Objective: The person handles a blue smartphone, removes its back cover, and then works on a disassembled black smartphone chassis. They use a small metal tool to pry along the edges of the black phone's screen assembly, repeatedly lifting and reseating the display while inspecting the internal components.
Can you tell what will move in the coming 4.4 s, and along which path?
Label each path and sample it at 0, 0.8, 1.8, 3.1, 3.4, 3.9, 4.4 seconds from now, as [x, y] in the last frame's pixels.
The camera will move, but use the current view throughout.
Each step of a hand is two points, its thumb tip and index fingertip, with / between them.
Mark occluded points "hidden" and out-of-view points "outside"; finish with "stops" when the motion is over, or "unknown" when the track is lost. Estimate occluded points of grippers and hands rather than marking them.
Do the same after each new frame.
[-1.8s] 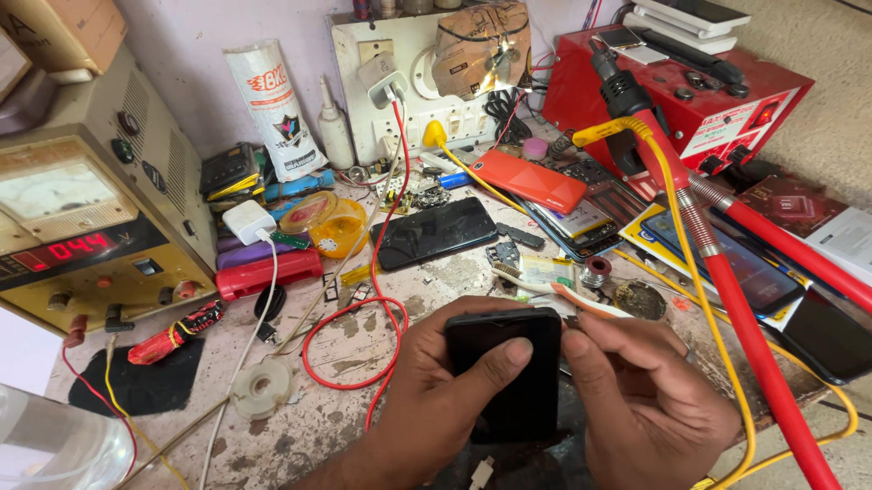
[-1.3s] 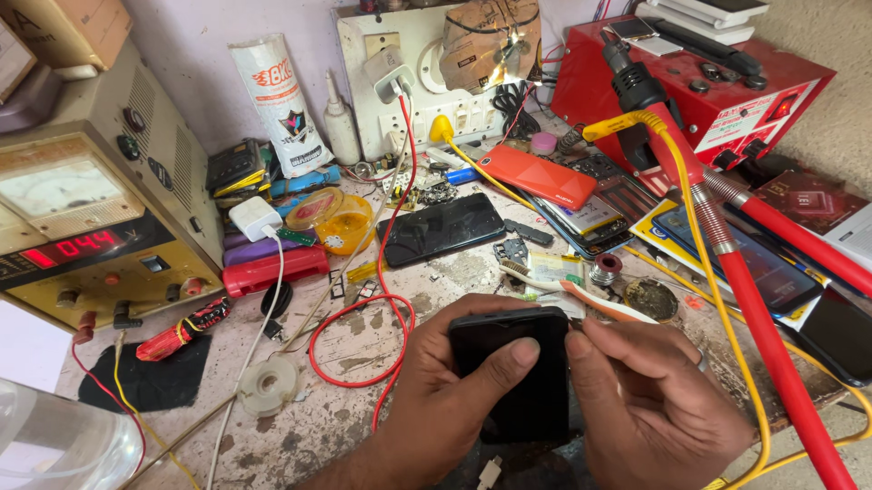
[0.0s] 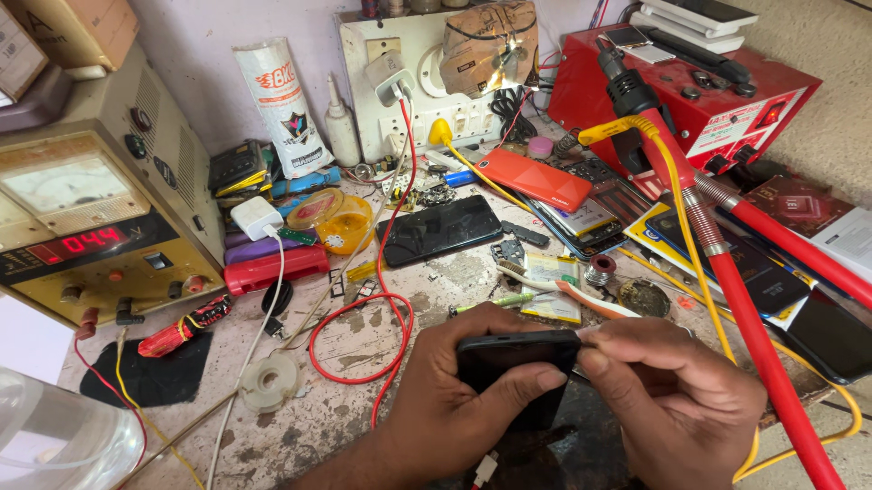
black smartphone with open back: [520, 367] [529, 373] [534, 380] [531, 373] [523, 371] [522, 365] [527, 365]
small thin metal blade: [582, 340] [595, 351] [604, 361] [594, 357] [610, 370] [584, 367] [588, 366]
left hand: [553, 383]/[549, 353] [560, 395]/[558, 359] [565, 403]/[561, 367] [585, 414]/[496, 313] [580, 402]/[492, 317] [577, 396]/[493, 314] [573, 391]/[500, 311]
right hand: [591, 358]/[604, 343] [606, 370]/[622, 357] [618, 370]/[633, 352] [604, 369]/[618, 349] [614, 377]/[627, 365] [587, 375]/[606, 362] [594, 379]/[612, 368]

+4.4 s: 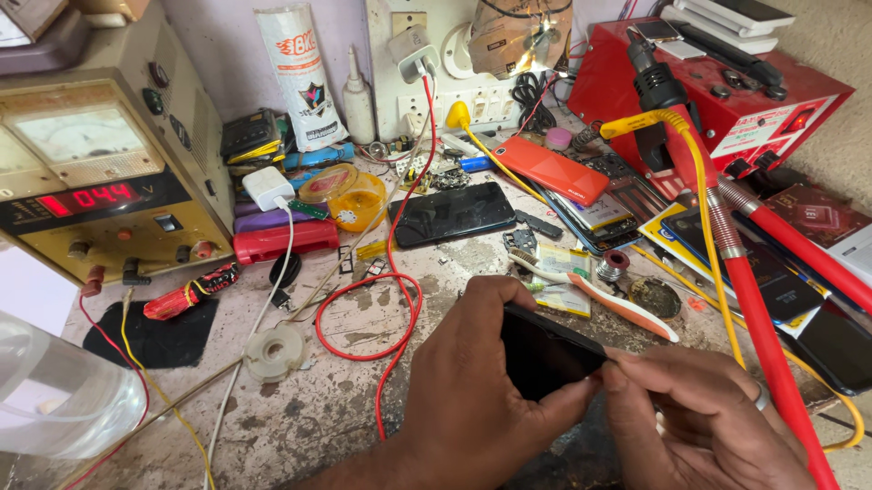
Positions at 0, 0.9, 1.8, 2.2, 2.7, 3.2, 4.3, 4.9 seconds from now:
small thin metal blade: [608, 357] hidden [601, 341] [599, 341] hidden hidden hidden hidden
left hand: [592, 380]/[524, 295] [585, 389]/[534, 296] [583, 374]/[512, 286] [580, 377]/[515, 284] [573, 376]/[515, 286] [576, 373]/[515, 284] [569, 385]/[514, 296] [570, 385]/[513, 296]
right hand: [612, 370]/[634, 360] [612, 362]/[630, 347] [606, 358]/[629, 340] [603, 363]/[624, 344] [601, 358]/[620, 342] [605, 355]/[620, 335] stops

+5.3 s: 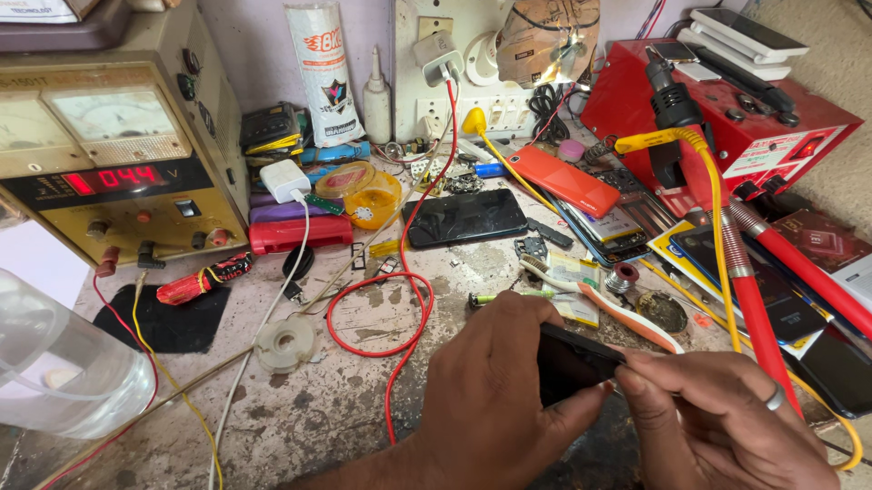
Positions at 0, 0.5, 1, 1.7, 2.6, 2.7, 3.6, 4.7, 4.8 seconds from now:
black smartphone with open back: [572, 363] [572, 367] [573, 369] [573, 371] [570, 373] [569, 370] [549, 353] [563, 343] [562, 342]
left hand: [598, 396]/[551, 311] [597, 397]/[554, 318] [599, 399]/[555, 324] [601, 405]/[561, 327] [602, 401]/[560, 324] [600, 401]/[560, 320] [613, 380]/[556, 295] [606, 377]/[558, 296] [604, 378]/[555, 295]
right hand: [635, 369]/[646, 353] [627, 369]/[646, 349] [625, 367]/[643, 352] [619, 365]/[637, 351] [606, 359]/[620, 346] [603, 360]/[618, 351] [623, 352]/[637, 323] [623, 356]/[643, 335] [622, 354]/[643, 334]

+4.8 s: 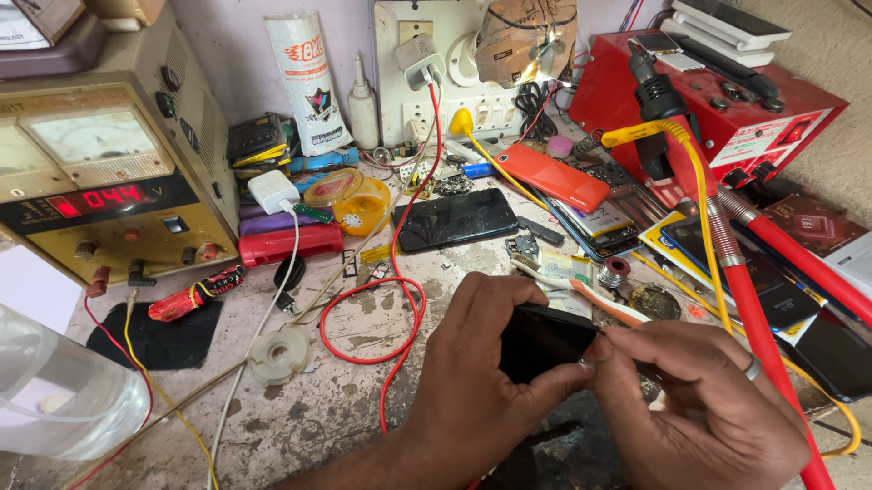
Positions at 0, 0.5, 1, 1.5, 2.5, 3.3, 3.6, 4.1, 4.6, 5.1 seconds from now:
black smartphone with open back: [544, 343] [540, 343] [542, 344] [542, 348] [545, 347] [549, 356] [506, 362] [444, 339] [484, 346] [525, 317]
left hand: [586, 378]/[534, 296] [588, 377]/[529, 294] [587, 375]/[535, 293] [548, 360]/[542, 296] [545, 360]/[541, 303] [590, 375]/[530, 284] [536, 331]/[483, 248] [431, 254]/[478, 229] [495, 258]/[462, 242] [488, 262]/[485, 219]
right hand: [605, 352]/[624, 331] [598, 341]/[617, 323] [598, 337]/[617, 323] [599, 345]/[618, 341] [597, 349]/[612, 346] [607, 365]/[632, 341] [603, 342]/[617, 325] [506, 376]/[514, 343] [486, 469]/[497, 341] [549, 409]/[544, 320]

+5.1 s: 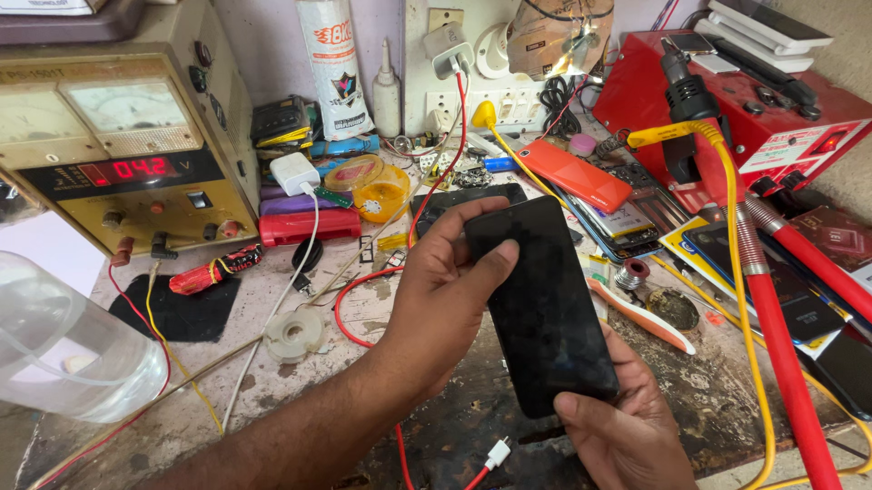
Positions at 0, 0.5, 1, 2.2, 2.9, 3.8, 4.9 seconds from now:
black smartphone with open back: [542, 308] [549, 310] [537, 325] [468, 299] [494, 291] [475, 337] [460, 319]
left hand: [510, 250]/[509, 207] [496, 232]/[515, 201] [483, 245]/[513, 220] [500, 310]/[461, 259] [472, 295]/[475, 255] [505, 384]/[520, 266] [496, 359]/[466, 255]
right hand: [562, 400]/[561, 313] [558, 386]/[573, 324] [509, 398]/[541, 331] [502, 401]/[521, 352] [546, 314]/[560, 247] [546, 353]/[552, 290] [516, 373]/[516, 351]

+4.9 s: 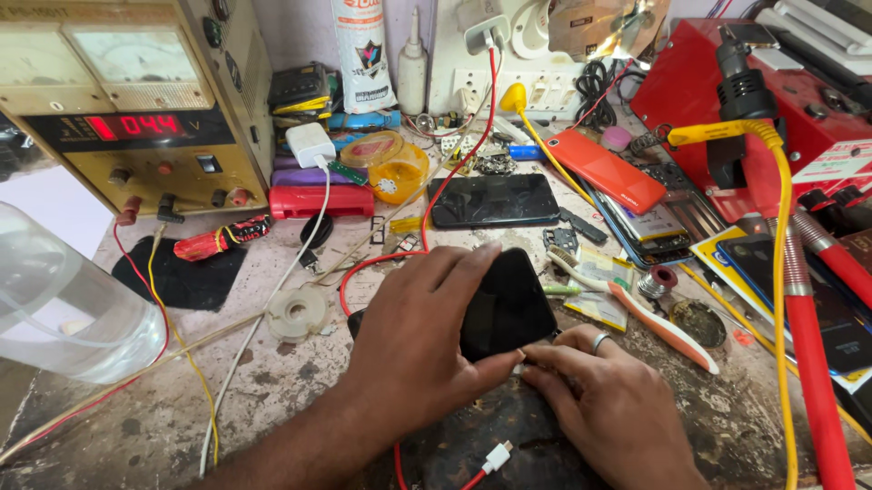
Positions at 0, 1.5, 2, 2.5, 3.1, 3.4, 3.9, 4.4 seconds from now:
black smartphone with open back: [477, 313] [458, 336] [473, 341] [473, 348] [476, 346] [475, 349] [479, 346] [492, 354]
small thin metal blade: [520, 367] hidden [582, 405] [579, 410] [582, 409] [584, 384] [587, 342] [609, 328]
left hand: [511, 360]/[491, 244] [492, 392]/[514, 285] [495, 398]/[540, 296] [502, 403]/[535, 294] [505, 402]/[541, 301] [504, 406]/[541, 304] [512, 378]/[553, 310] [535, 408]/[558, 295]
right hand: [529, 374]/[531, 350] [567, 402]/[560, 377] [604, 427]/[570, 382] [590, 432]/[573, 399] [598, 434]/[584, 387] [593, 401]/[594, 379] [608, 350]/[613, 335] [621, 352]/[634, 334]

